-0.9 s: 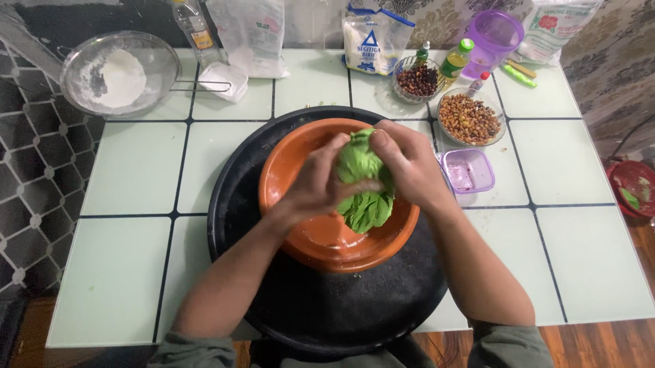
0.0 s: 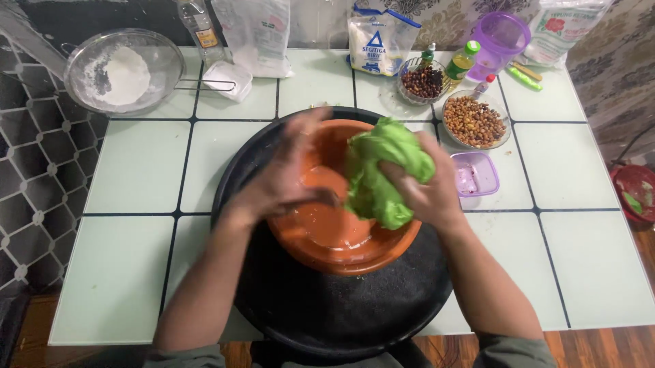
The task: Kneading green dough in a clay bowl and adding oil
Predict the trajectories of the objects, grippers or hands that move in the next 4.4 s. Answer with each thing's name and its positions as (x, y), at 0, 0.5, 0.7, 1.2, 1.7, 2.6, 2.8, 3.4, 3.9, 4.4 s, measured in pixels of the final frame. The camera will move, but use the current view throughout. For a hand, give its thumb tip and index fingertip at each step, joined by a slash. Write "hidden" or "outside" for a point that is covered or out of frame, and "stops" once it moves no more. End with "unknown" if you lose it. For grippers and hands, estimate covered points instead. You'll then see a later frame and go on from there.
green dough: (387, 172) (402, 161) (392, 164) (385, 171) (355, 165) (402, 187) (400, 191) (381, 168) (394, 195) (378, 168)
left hand: (340, 204)/(322, 103) (385, 200)/(372, 148) (354, 175)/(351, 150) (372, 170)/(376, 136) (324, 157)/(328, 112) (404, 253)/(394, 142) (401, 220)/(382, 138) (382, 197)/(363, 151) (393, 185)/(380, 168) (364, 159)/(355, 134)
right hand: (384, 164)/(398, 146) (439, 117)/(424, 154) (457, 131)/(438, 156) (398, 188)/(413, 126) (385, 187)/(386, 142) (421, 188)/(421, 164) (419, 184)/(411, 158) (387, 173)/(414, 134) (433, 133)/(412, 98) (401, 167)/(416, 137)

